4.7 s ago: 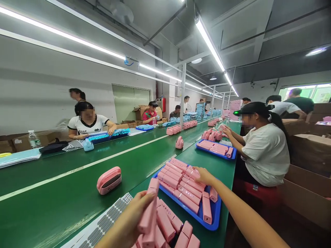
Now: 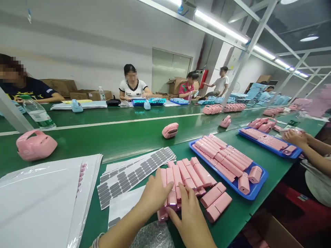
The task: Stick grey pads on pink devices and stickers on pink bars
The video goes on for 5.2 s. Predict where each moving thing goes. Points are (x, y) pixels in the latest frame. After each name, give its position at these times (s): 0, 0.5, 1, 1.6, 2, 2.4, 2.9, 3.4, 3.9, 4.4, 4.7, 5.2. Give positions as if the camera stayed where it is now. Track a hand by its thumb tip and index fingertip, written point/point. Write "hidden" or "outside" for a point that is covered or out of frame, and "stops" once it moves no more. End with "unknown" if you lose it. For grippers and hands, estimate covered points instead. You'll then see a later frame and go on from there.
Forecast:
pink bar: (162, 183) (142, 189) (14, 234) outside hidden hidden outside outside outside outside outside outside
pink bar: (171, 185) (151, 193) (44, 223) (20, 229) stops
pink bar: (178, 180) (160, 194) (55, 224) (47, 213) stops
left hand: (170, 183)/(162, 172) (153, 188)/(147, 181) (36, 219)/(23, 214) outside unknown
right hand: (174, 204)/(178, 185) (153, 217)/(155, 191) outside/(48, 225) outside outside outside outside/(52, 237) outside outside outside outside outside

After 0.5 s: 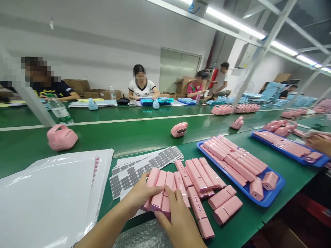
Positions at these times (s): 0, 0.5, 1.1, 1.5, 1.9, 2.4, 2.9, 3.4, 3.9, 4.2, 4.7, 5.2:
pink bar: (152, 185) (45, 212) outside hidden outside outside outside outside outside outside outside outside
pink bar: (159, 189) (67, 206) (48, 209) stops
pink bar: (168, 191) (76, 208) (69, 197) stops
left hand: (162, 184)/(156, 177) (62, 201)/(52, 196) outside unknown
right hand: (162, 211)/(163, 187) (73, 231)/(70, 207) outside outside outside (43, 242)/(77, 217) outside/(68, 236) outside/(66, 241) outside/(59, 247) outside/(63, 247) (64, 243)/(64, 232) outside/(59, 236)

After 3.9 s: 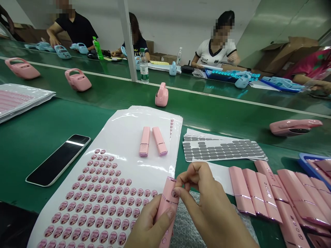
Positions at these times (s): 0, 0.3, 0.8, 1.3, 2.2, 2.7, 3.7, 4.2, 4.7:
pink bar: (167, 210) (168, 210) (168, 209) (170, 211) (126, 142) stops
pink bar: (159, 141) (159, 141) (159, 141) (159, 141) (158, 151) (82, 196) (109, 206) (123, 208) (124, 211)
round pink sticker: (175, 194) (175, 193) (173, 190) (176, 195) (129, 131) stops
round pink sticker: hidden hidden hidden hidden hidden hidden (120, 171) (124, 182) (125, 183)
left hand: (175, 203)/(176, 213) (175, 203)/(177, 212) (173, 201)/(175, 201) (178, 205)/(178, 204) (150, 151)/(149, 136) (85, 182)/(94, 178) (108, 193)/(110, 183) (123, 195)/(126, 182) (124, 194)/(128, 180)
right hand: (184, 187)/(184, 180) (185, 187)/(187, 182) (188, 179)/(187, 171) (176, 185)/(179, 171) (171, 143)/(159, 145) (125, 175)/(118, 162) (124, 162)/(133, 156) (132, 173)/(134, 167) (134, 175)/(135, 170)

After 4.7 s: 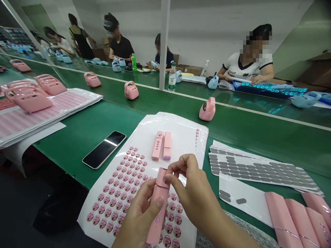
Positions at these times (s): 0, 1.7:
left hand: (162, 190)/(161, 179) (204, 122)/(198, 114)
right hand: (172, 175)/(176, 170) (226, 155)/(228, 154)

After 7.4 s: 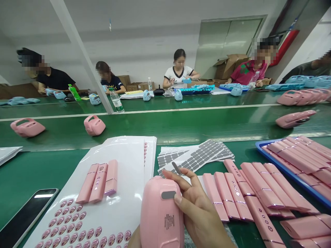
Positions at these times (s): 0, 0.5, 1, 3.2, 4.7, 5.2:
pink device with handle: hidden (158, 216) (146, 215) (160, 208) (180, 129) (180, 129)
pink device with handle: (95, 126) (95, 126) (95, 126) (95, 126) (95, 126) (122, 148)
grey oval pad: (169, 195) (163, 206) (147, 197) (167, 185) hidden hidden
grey oval pad: (176, 168) (182, 177) (177, 227) (173, 231) hidden hidden
grey oval pad: hidden hidden hidden (191, 195) (183, 194) (185, 187)
right hand: (176, 189)/(181, 170) (188, 180)/(187, 178) (182, 216)/(184, 223) (181, 214)/(173, 185) (187, 194)/(185, 196) unknown

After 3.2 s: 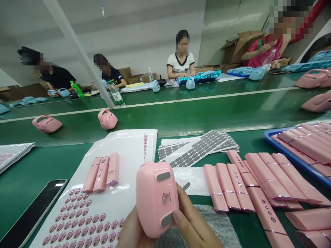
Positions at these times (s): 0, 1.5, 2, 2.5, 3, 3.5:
pink device with handle: (157, 198) (180, 120) stops
pink device with handle: (108, 120) (108, 120) (120, 135) (139, 158) (160, 219) (162, 221)
grey oval pad: (186, 186) (182, 184) (184, 177) (185, 170) (197, 177) (201, 180)
grey oval pad: hidden (174, 194) (174, 194) (174, 200) (174, 212) (176, 215)
left hand: (156, 193)/(160, 182) (113, 112)/(99, 106) unknown
right hand: (174, 204)/(170, 177) (185, 184)/(183, 186) unknown

